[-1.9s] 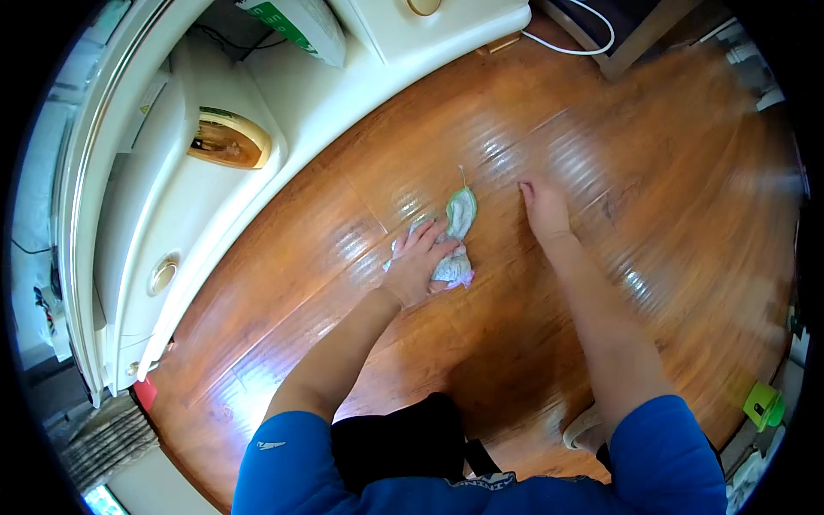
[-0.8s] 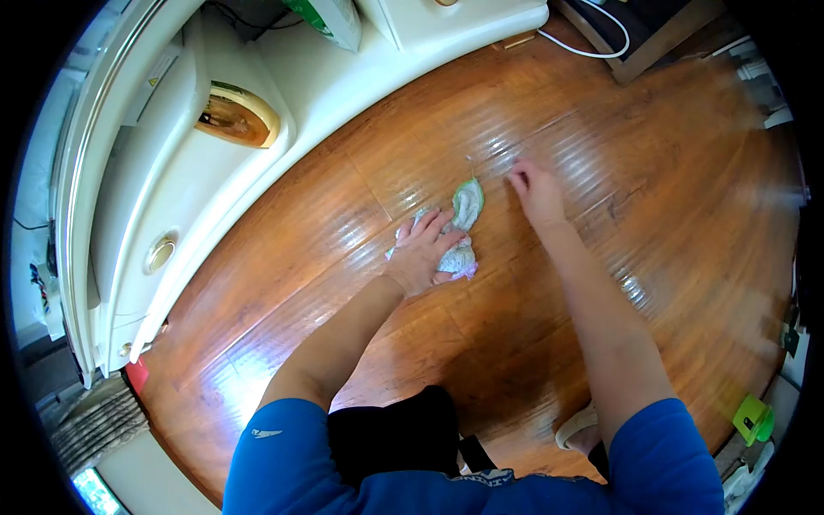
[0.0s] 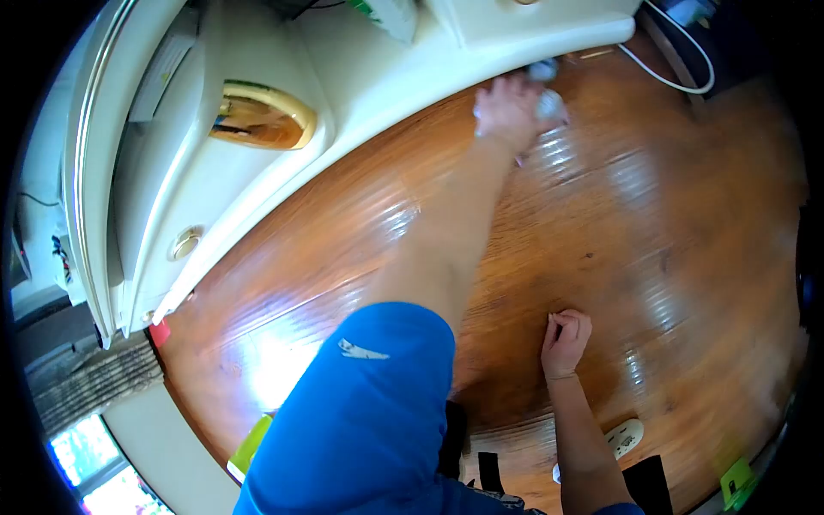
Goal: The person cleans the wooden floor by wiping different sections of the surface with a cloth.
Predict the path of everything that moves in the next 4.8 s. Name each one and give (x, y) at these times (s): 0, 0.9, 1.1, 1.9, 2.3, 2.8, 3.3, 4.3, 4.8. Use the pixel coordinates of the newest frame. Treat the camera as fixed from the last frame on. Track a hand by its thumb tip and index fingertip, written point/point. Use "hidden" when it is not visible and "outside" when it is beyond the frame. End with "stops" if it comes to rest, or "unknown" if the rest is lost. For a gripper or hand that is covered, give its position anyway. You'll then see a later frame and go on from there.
white cleaning cloth with green trim: (537, 103) (272, 234) (258, 292) (278, 331) (267, 296) (264, 331) (312, 306) (533, 197) (401, 262)
left hand: (553, 125)/(538, 86) (275, 220)/(250, 228) (269, 289)/(247, 293) (259, 361)/(260, 363) (285, 286)/(266, 285) (267, 341)/(249, 339) (298, 181)/(288, 174) (508, 234)/(527, 189) (377, 277)/(382, 257)

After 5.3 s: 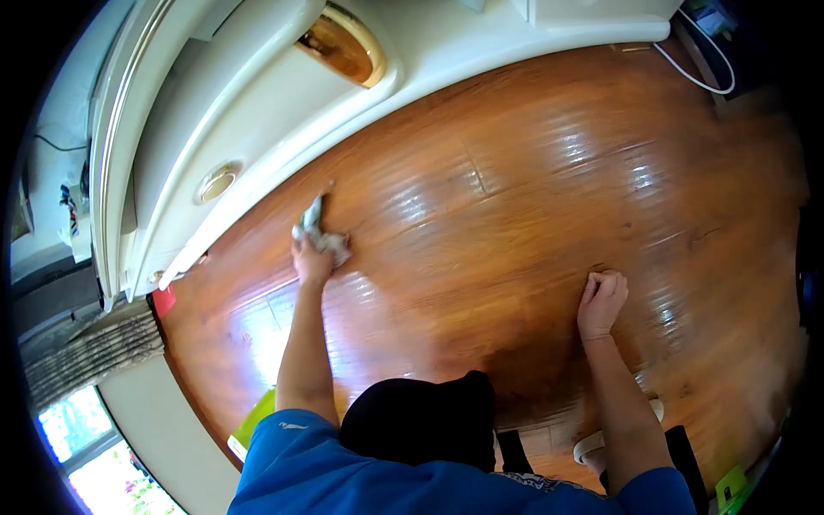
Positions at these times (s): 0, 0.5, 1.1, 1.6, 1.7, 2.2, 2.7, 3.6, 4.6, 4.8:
white cleaning cloth with green trim: (319, 233) (521, 240) (436, 259) (436, 259) (436, 258) (354, 214) (626, 234) (639, 256) (521, 183) (607, 278)
left hand: (326, 250)/(303, 227) (500, 260)/(513, 222) (421, 283)/(419, 247) (420, 283)/(421, 248) (420, 284)/(421, 248) (376, 252)/(356, 212) (602, 266)/(624, 241) (616, 271)/(629, 257) (516, 227)/(515, 183) (574, 313)/(613, 288)
right hand: (591, 273)/(597, 276) (594, 274)/(600, 279) (514, 242)/(518, 236) (505, 234)/(507, 229) (536, 238)/(538, 235) (613, 293)/(614, 295) (609, 310)/(614, 310) (602, 316)/(606, 315) (615, 353)/(622, 355) (612, 353)/(619, 357)

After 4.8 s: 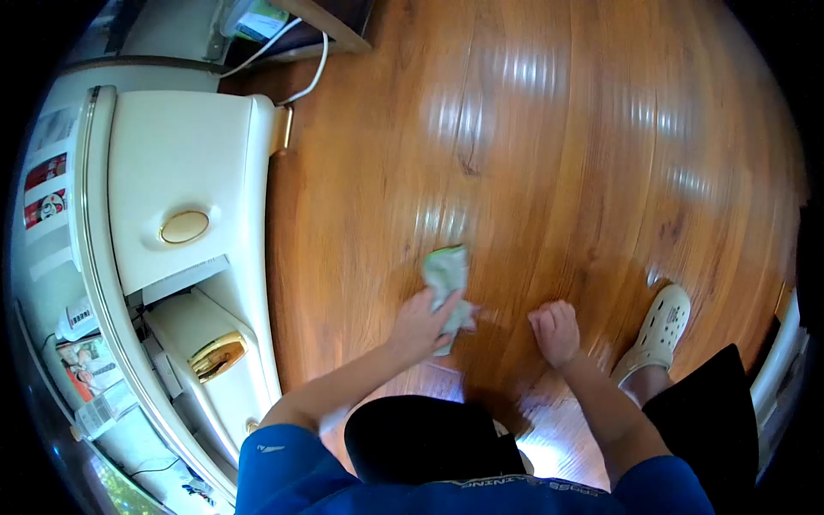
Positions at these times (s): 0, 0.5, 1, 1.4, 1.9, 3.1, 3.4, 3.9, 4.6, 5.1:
white cleaning cloth with green trim: (447, 290) (479, 66) (486, 270) (605, 166) (530, 185) (346, 164) (451, 196) (310, 275) (510, 234) (331, 364)
left hand: (451, 338)/(456, 291) (501, 72)/(476, 45) (476, 303)/(498, 280) (619, 188)/(623, 156) (523, 210)/(541, 186) (367, 167)/(348, 149) (455, 211)/(451, 191) (324, 272)/(286, 261) (510, 268)/(523, 230) (340, 366)/(323, 358)

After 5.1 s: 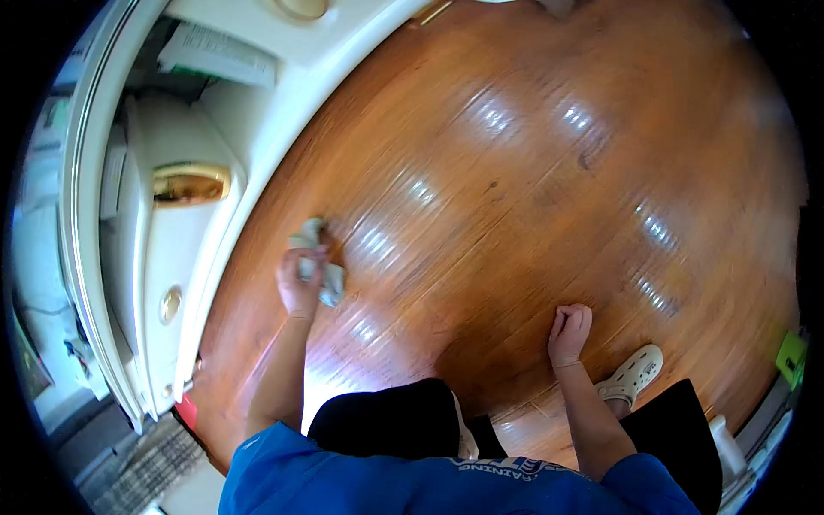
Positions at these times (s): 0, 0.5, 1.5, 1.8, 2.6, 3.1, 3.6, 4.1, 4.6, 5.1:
white cleaning cloth with green trim: (317, 261) (450, 191) (413, 240) (397, 178) (279, 345) (336, 409) (332, 380) (349, 408) (393, 337) (324, 367)
left hand: (324, 268)/(313, 250) (463, 209)/(462, 172) (418, 255)/(418, 224) (418, 208)/(405, 174) (290, 349)/(263, 337) (340, 410)/(327, 410) (329, 380)/(319, 380) (365, 409)/(340, 408) (426, 364)/(387, 341) (333, 375)/(324, 355)
right hand: (560, 310)/(563, 311) (568, 293)/(573, 293) (546, 223)/(547, 227) (566, 263)/(564, 272) (569, 209)/(579, 216) (512, 252)/(524, 257) (531, 220)/(546, 231) (517, 239)/(533, 244) (543, 252)/(550, 258) (452, 323)/(458, 314)

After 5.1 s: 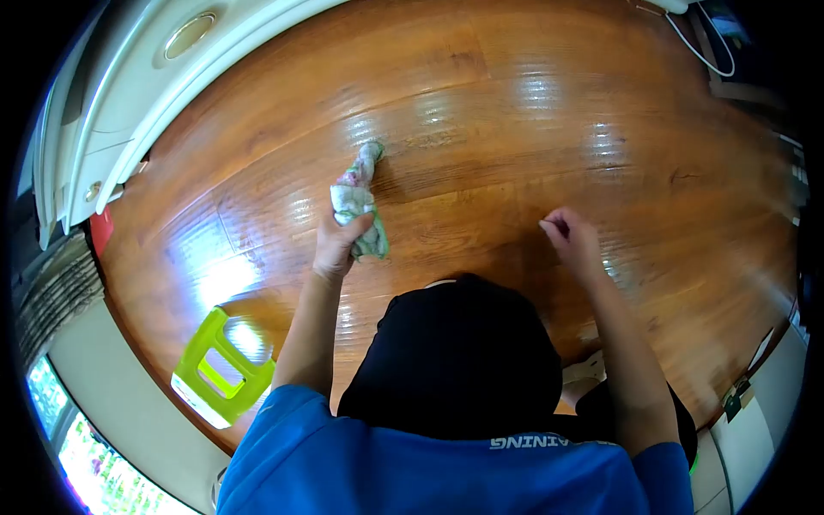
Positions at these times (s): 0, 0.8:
white cleaning cloth with green trim: (358, 202) (317, 241)
left hand: (371, 217)/(360, 188) (318, 252)/(315, 227)
right hand: (542, 223)/(549, 219) (521, 208)/(529, 207)

